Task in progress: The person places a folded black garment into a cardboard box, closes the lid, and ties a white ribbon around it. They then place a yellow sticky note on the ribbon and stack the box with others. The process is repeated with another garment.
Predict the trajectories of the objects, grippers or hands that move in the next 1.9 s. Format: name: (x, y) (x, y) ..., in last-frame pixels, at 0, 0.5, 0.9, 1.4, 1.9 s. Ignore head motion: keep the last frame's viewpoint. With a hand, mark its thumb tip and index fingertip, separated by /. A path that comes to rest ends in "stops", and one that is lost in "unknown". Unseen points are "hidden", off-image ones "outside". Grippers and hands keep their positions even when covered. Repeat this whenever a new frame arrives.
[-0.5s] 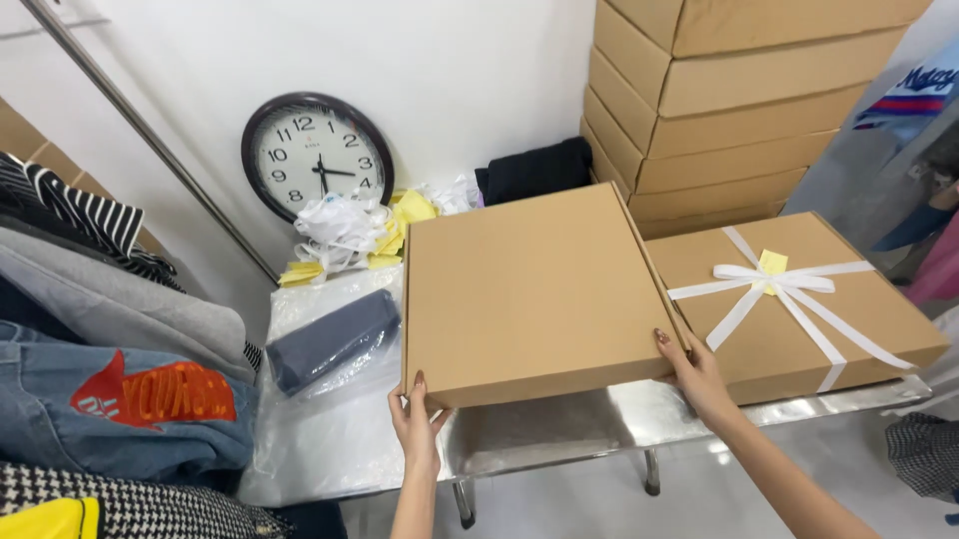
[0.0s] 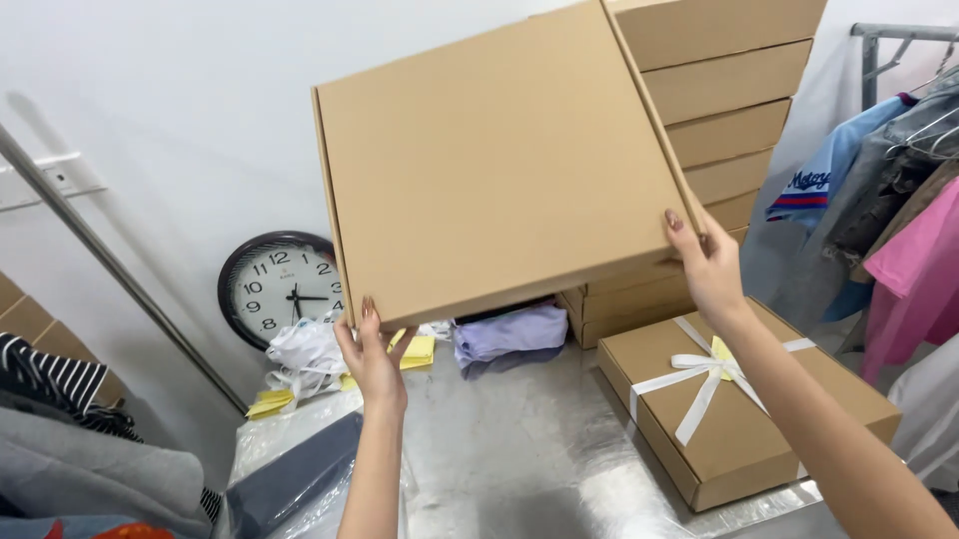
plain brown cardboard box: (502, 165) outside outside outside outside
left hand: (368, 307)/(359, 307) (504, 85)/(487, 93) (584, 9)/(552, 11) outside (595, 2)/(564, 2)
right hand: (670, 216)/(677, 195) outside outside outside outside

